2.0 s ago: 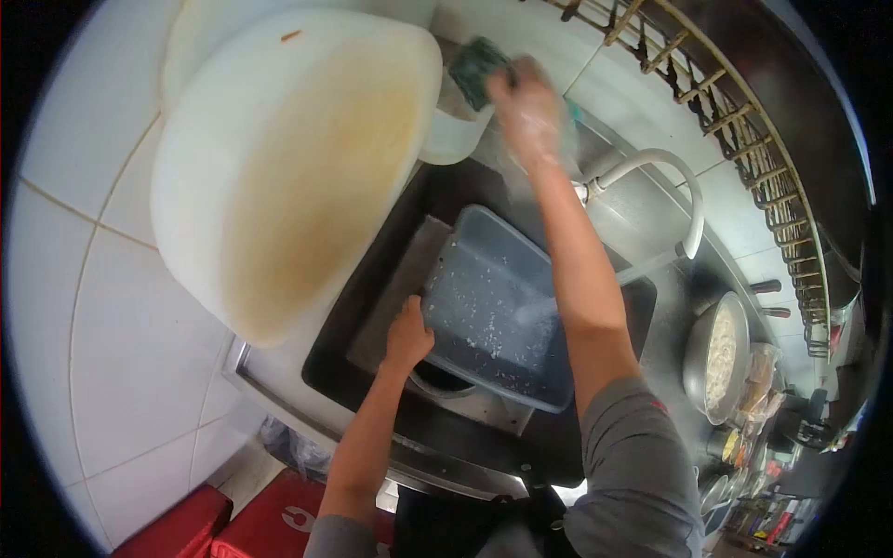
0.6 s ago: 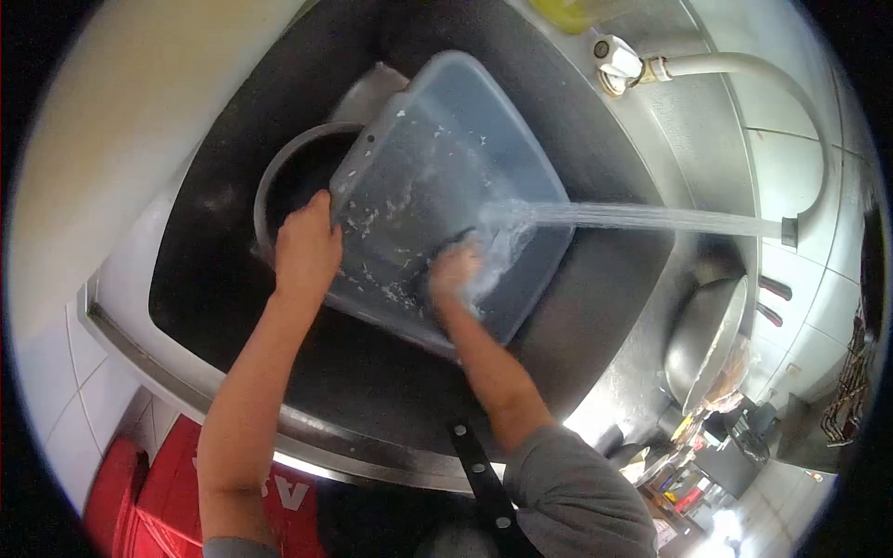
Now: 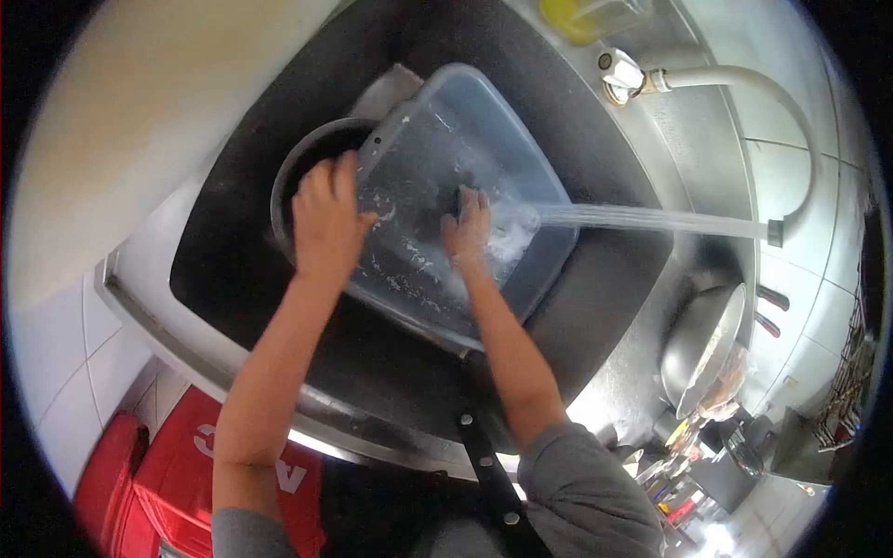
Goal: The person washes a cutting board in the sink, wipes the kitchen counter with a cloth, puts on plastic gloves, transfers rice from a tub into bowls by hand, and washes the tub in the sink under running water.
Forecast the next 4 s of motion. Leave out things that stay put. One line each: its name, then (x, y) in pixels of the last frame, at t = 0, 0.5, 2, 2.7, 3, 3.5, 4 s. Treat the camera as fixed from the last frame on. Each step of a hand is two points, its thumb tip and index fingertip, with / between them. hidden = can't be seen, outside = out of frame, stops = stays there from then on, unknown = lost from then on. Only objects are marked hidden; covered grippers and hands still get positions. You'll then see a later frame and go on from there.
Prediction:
gray plastic tub: (453, 209) (398, 276) (447, 206) (458, 223) (460, 228) (455, 229) (452, 236)
green scouring sponge: (460, 204) (400, 286) (415, 171) (431, 259) (372, 283) (410, 292) (426, 309)
left hand: (374, 212)/(354, 167) (317, 314)/(316, 304) (377, 173)/(346, 181) (387, 165)/(356, 180) (374, 180)/(340, 196) stops
right hand: (453, 216)/(465, 186) (365, 353)/(343, 318) (411, 175)/(422, 157) (434, 289)/(430, 285) (370, 287)/(380, 260) (398, 292)/(398, 283) (415, 309)/(418, 293)

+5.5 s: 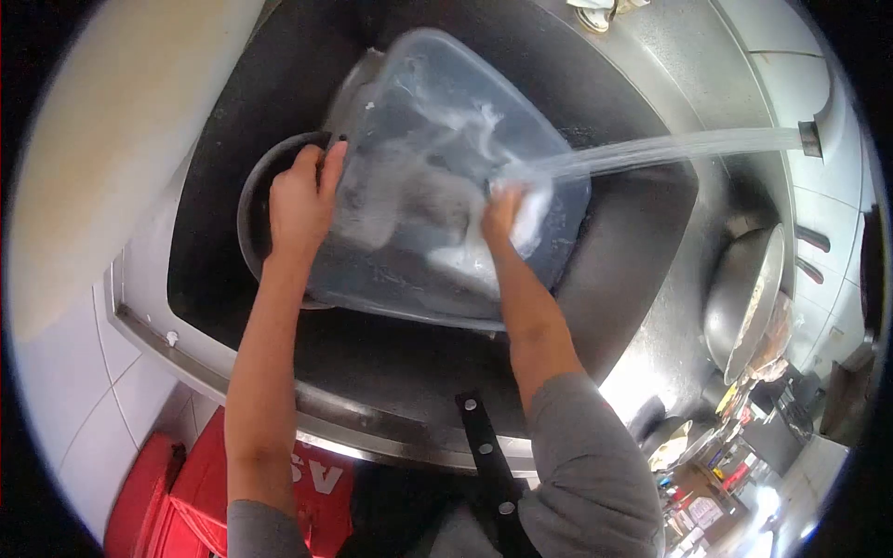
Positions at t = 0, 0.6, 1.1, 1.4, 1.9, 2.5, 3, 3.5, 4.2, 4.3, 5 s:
gray plastic tub: (440, 188) (448, 183) (451, 180) (446, 183) (446, 194) (452, 193) (453, 182) (470, 192) (456, 198) stops
green scouring sponge: (500, 193) (369, 163) (437, 155) (497, 161) (477, 114) (436, 34) (371, 151) (330, 257) (465, 283) (384, 275) (431, 274)
left hand: (341, 146)/(325, 166) (326, 141)/(322, 160) (336, 137)/(330, 158) (336, 141)/(328, 163) (311, 133)/(326, 164) (367, 165)/(353, 131) (349, 141)/(350, 131) (370, 185)/(353, 130) (347, 198)/(340, 131) (342, 197)/(334, 130) (339, 199)/(332, 130)
right hand: (493, 196)/(495, 168) (368, 169)/(365, 145) (434, 153)/(449, 139) (491, 158)/(503, 143) (446, 263)/(455, 243) (446, 33)/(461, 17) (473, 168)/(473, 161) (324, 247)/(322, 240) (460, 290)/(458, 287) (383, 296)/(386, 280) (431, 292)/(433, 272)

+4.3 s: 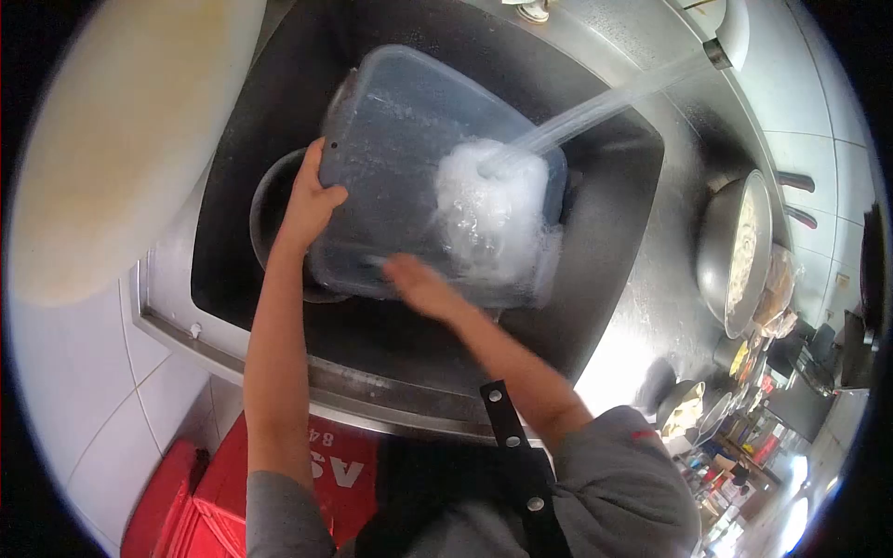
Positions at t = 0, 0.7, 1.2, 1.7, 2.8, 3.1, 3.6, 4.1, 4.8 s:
gray plastic tub: (433, 181) (432, 187) (433, 170) (433, 169) (430, 190) (430, 190) (439, 239) (497, 253) (411, 198)
green scouring sponge: (384, 265) (429, 264) (386, 167) hidden (480, 152) (423, 55) outside stops
left hand: (338, 191)/(326, 138) (336, 194)/(324, 138) (345, 192)/(336, 132) (342, 187)/(333, 131) (337, 190)/(322, 140) (340, 199)/(324, 149) (411, 283)/(409, 212) (485, 329)/(507, 298) (621, 550)/(672, 535)
right hand: (382, 277)/(385, 267) (429, 277)/(430, 261) (389, 161)/(397, 135) (524, 185)/(522, 173) (460, 182)/(481, 129) unknown

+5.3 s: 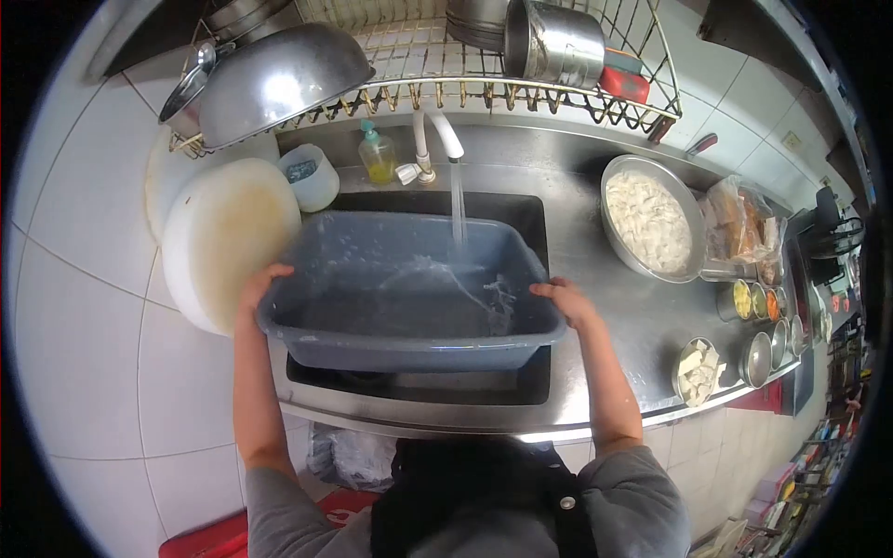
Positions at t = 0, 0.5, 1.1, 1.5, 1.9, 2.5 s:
gray plastic tub: (412, 293) (466, 292) (520, 278) (402, 284) (394, 271) (413, 266)
left hand: (287, 272)/(290, 267) (350, 321)/(356, 316) (408, 310)/(407, 303) (299, 320)/(288, 285) (353, 316)/(350, 288) (374, 319)/(366, 292)
right hand: (535, 287)/(544, 287) (579, 265)/(584, 256) (622, 286)/(632, 270) (516, 292)/(537, 284) (466, 222)/(463, 227) (453, 200)/(449, 207)

